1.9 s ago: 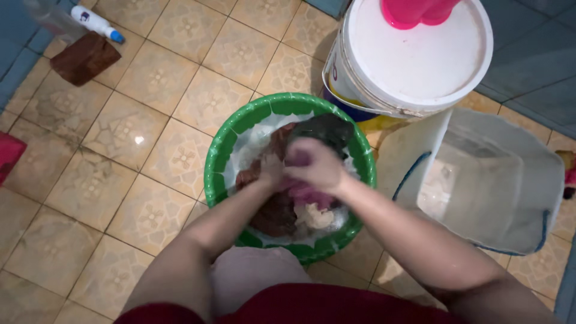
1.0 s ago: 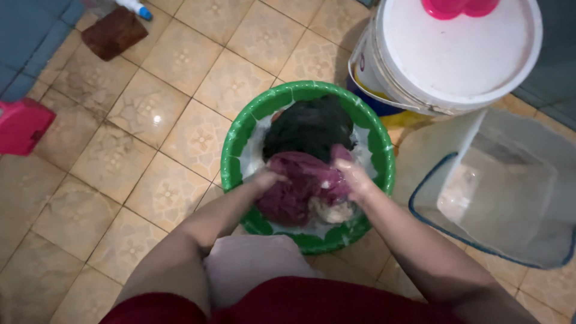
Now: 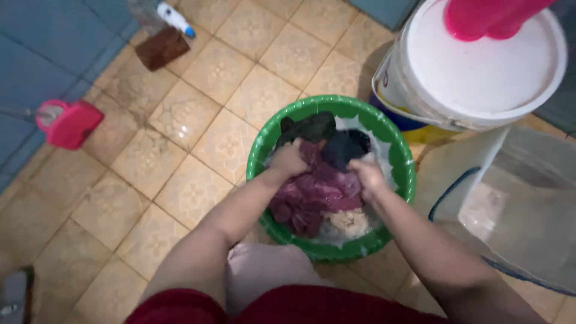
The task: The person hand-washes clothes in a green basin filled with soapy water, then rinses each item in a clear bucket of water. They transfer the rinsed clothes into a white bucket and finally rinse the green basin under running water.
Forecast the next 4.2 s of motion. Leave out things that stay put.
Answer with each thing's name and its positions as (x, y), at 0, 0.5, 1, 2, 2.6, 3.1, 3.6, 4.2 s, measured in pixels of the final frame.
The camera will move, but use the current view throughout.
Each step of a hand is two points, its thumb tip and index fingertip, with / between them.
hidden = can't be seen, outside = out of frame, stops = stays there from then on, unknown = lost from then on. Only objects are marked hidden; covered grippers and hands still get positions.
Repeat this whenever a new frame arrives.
bundle of wet purple, navy and rust clothes: (320, 184) (326, 175) (311, 175) (522, 215) outside (493, 216) (493, 222) (493, 222)
dark green-black garment: (306, 129) (306, 129) (306, 129) hidden (549, 199) (466, 169) (506, 164) outside
left hand: (312, 166)/(300, 143) (296, 164)/(306, 149) (313, 188)/(289, 139) (423, 216)/(432, 181) outside (493, 207)/(489, 190) (500, 175)/(468, 151) outside
right hand: (349, 159)/(347, 160) (368, 183)/(383, 177) (341, 166)/(342, 171) outside outside (512, 223)/(512, 196) (521, 199)/(555, 148) outside

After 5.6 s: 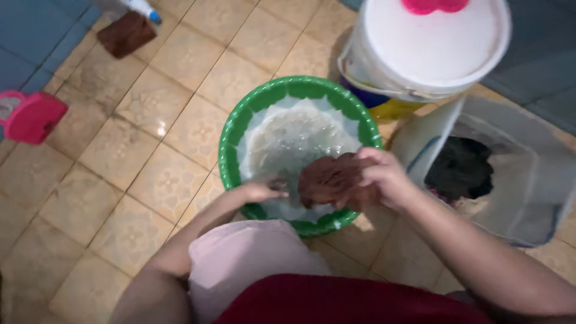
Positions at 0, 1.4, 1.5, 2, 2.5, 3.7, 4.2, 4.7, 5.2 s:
green and white plastic basin: (301, 155) (301, 155) (301, 155) (301, 155) (302, 156) (316, 68) (468, 92) (542, 81) (571, 65)
brown garment: (335, 182) outside (561, 215) (545, 186) outside stops
left hand: (288, 198)/(289, 180) (403, 142)/(390, 132) (393, 152)/(383, 142) (346, 157)/(342, 135) (230, 164)/(216, 158) (167, 71)/(153, 39) (384, 80)/(376, 25) (491, 68)/outside (518, 61)/(542, 0)
right hand: (364, 179)/(361, 169) (413, 168)/(445, 120) (431, 166)/(443, 134) (507, 154)/(508, 143) (347, 181)/(373, 158) (452, 107)/(457, 95) (535, 159)/(533, 149) (538, 164)/(533, 157) (530, 169)/(528, 158)

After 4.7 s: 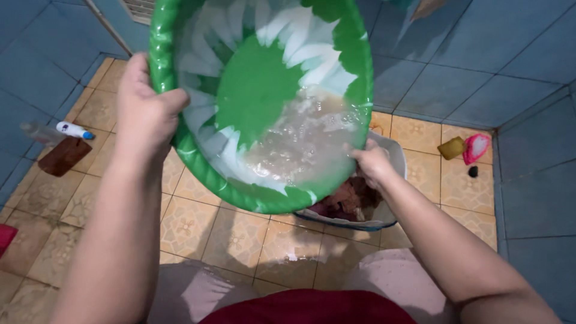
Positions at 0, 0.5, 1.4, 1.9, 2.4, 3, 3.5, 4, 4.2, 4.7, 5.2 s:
green and white plastic basin: (261, 95) (276, 84) (320, 71) (347, 61) (265, 54) (128, 178) (157, 180) (154, 172) stops
translucent square bucket with blue handle: (356, 189) (356, 189) (356, 189) (356, 189) (356, 189) (356, 189) (356, 189) (312, 137) (317, 138) (317, 134) (315, 132)
bundle of wet purple, navy and rust clothes: (335, 209) (335, 209) (335, 209) (335, 209) (335, 209) (335, 209) (335, 209) (333, 198) (335, 194) (336, 177) (337, 180)
brown garment: (356, 196) (356, 196) (356, 196) (356, 196) (356, 196) (356, 196) (356, 196) (313, 137) (314, 139) (320, 153) (330, 164)
left hand: (183, 95)/(172, 60) (201, 89)/(193, 61) (231, 115)/(224, 91) (226, 126)/(217, 102) (150, 119)/(133, 96) (92, 243)/(84, 233) (135, 218)/(109, 210) (290, 196)/(295, 189) (288, 200)/(281, 194) (293, 199)/(289, 196) (293, 195)/(290, 195)
right hand: (345, 146)/(347, 143) (348, 151)/(350, 145) (351, 152)/(350, 146) (347, 135)/(348, 126) (344, 127)/(341, 120) (309, 156)/(310, 150) (332, 188)/(314, 169) (305, 165)/(305, 162) (302, 165)/(306, 162) (320, 200)/(313, 193) (315, 184)/(315, 176)

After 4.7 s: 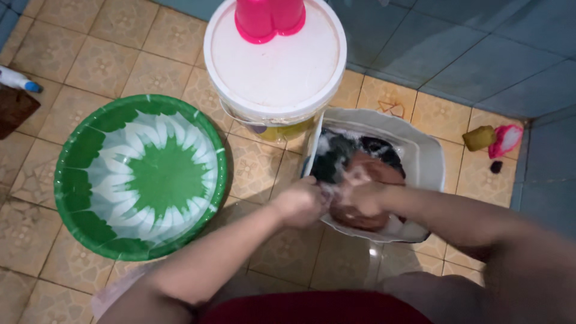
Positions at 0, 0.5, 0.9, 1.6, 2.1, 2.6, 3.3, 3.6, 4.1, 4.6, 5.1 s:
green and white plastic basin: (141, 177) (141, 177) (141, 177) (141, 177) (141, 177) (141, 177) (5, 264) outside outside outside (330, 160)
translucent square bucket with blue handle: (373, 175) (371, 171) (381, 170) (381, 175) (365, 174) (368, 167) (268, 200) (139, 208) (71, 188) stops
brown garment: (367, 189) (361, 175) (365, 187) (355, 205) (359, 188) (359, 188) (359, 188) (359, 188) (359, 188) hidden hidden
left hand: (317, 220)/(312, 216) (317, 215)/(313, 214) (318, 209)/(313, 210) (319, 206)/(314, 207) (290, 212)/(295, 187) (176, 198)/(142, 186) outside outside outside outside (211, 193)/(210, 169)
right hand: (344, 213)/(334, 202) (333, 181)/(332, 169) (344, 184)/(344, 168) (329, 182)/(325, 165) (406, 142)/(417, 121) (424, 159)/(414, 139) (325, 219)/(315, 191) (195, 223)/(195, 210) (93, 222)/(88, 217) (143, 157)/(149, 126) (497, 137)/(484, 129)

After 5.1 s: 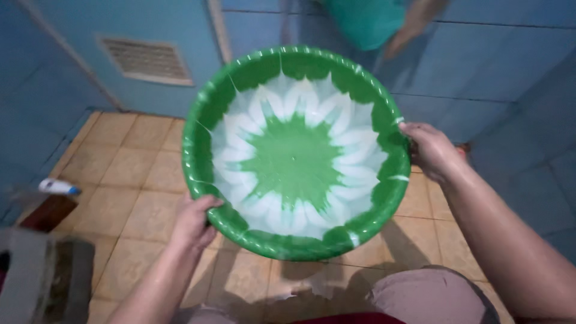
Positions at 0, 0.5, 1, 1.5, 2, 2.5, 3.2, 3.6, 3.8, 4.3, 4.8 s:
green and white plastic basin: (297, 153) (359, 162) (343, 171) (350, 180) (365, 175) (365, 175) (365, 175) (365, 175) (365, 175) (363, 176) (355, 186)
left hand: (218, 201)/(216, 185) (300, 179)/(300, 166) (304, 181)/(300, 171) (315, 191)/(301, 179) (341, 170)/(330, 163) (355, 118)/(371, 119) (344, 171)/(345, 168) (353, 167)/(355, 169) (337, 206)/(332, 193) (322, 224)/(315, 211) (368, 145)/(370, 141)
right hand: (402, 124)/(401, 127) outside outside (457, 20)/(459, 21) (350, 138)/(343, 136) (362, 122)/(361, 115) (359, 148)/(354, 147) (356, 148)/(351, 146) (357, 151)/(351, 151) (361, 146)/(358, 142) (365, 131)/(362, 129)

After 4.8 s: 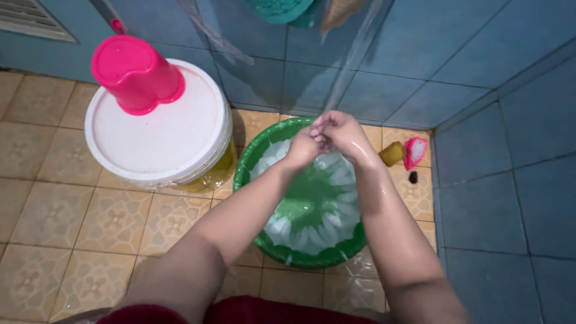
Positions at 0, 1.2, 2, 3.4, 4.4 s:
green and white plastic basin: (308, 192) (308, 192) (315, 188) (386, 160) (307, 155)
left hand: (326, 140)/(330, 134) (333, 144)/(330, 139) (254, 195)/(237, 174) (315, 157)/(318, 152) (245, 157)/(242, 147)
right hand: (321, 128)/(317, 125) (316, 121)/(314, 122) (319, 191)/(335, 174) (457, 205)/(486, 187) (347, 199)/(356, 188)

